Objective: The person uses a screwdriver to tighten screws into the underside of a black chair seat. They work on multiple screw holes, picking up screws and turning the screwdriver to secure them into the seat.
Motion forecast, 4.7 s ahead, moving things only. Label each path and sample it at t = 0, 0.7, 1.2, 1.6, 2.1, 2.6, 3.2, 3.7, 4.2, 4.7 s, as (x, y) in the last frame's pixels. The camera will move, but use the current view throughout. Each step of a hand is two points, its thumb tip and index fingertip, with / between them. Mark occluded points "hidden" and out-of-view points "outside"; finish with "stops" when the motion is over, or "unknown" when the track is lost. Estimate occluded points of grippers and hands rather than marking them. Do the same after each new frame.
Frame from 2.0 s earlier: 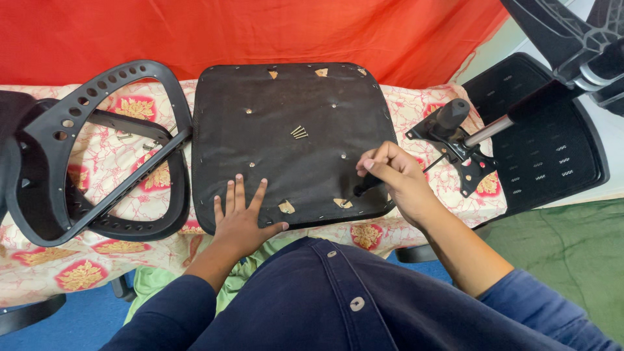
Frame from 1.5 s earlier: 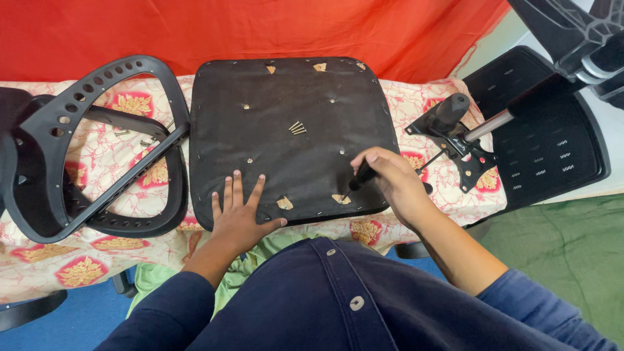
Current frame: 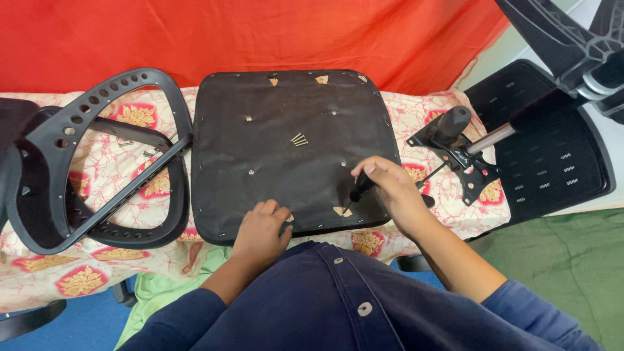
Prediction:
black-handled screwdriver: (358, 191) (360, 189) (366, 193) (358, 196) (361, 191) (368, 192) (372, 193) (367, 199) (364, 197) (370, 194)
left hand: (290, 230)/(288, 216) (292, 220)/(286, 220) (289, 219)/(281, 218) (289, 211)/(279, 212) (256, 200)/(255, 215) (266, 206)/(247, 192) (265, 222)/(237, 179) stops
right hand: (371, 168)/(359, 174) (373, 162)/(359, 168) (382, 161)/(369, 171) (364, 171)/(369, 178) (377, 169)/(361, 172) (382, 160)/(369, 165) (379, 162)/(373, 166) (367, 171)/(375, 176) (367, 177)/(366, 182) (382, 172)/(366, 178)

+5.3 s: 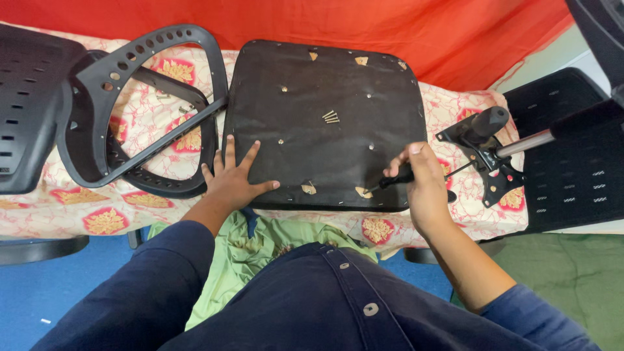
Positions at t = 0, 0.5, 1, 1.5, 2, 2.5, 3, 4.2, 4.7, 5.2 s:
black-handled screwdriver: (392, 180) (391, 179) (386, 170) (383, 169) (381, 176) (373, 174) (376, 178) (385, 188) (385, 195) (380, 192)
small metal screw: (366, 193) (362, 189) (361, 186) (361, 185) (360, 189) (359, 193) (361, 198) (370, 207) stops
left hand: (278, 188)/(257, 142) (278, 185)/(257, 140) (277, 182)/(256, 136) (276, 182)/(254, 135) (275, 184)/(255, 138) (273, 188)/(252, 141) (273, 189)/(251, 143) (271, 194)/(243, 143) (271, 208)/(243, 143) (270, 210)/(242, 142)
right hand: (414, 150)/(402, 157) (411, 148)/(414, 156) (409, 147)/(398, 151) (405, 142)/(388, 146) (387, 149)/(396, 153) (383, 151)/(379, 155) (392, 154)/(373, 159) (389, 160)/(386, 169) (383, 173)/(392, 175) (384, 169)/(370, 179)

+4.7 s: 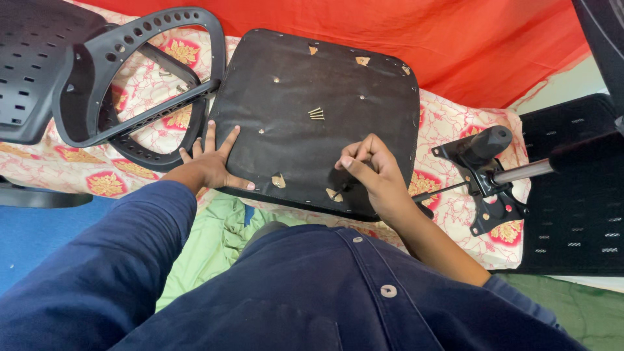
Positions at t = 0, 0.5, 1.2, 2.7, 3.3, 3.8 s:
black-handled screwdriver: (349, 181) (344, 178) (349, 179) (345, 170) (346, 180) hidden
right hand: (349, 159)/(359, 163) (349, 154)/(337, 164) (334, 156)/(332, 177) (327, 172)/(347, 167) (357, 187)/(351, 168) (334, 189)/(336, 170)

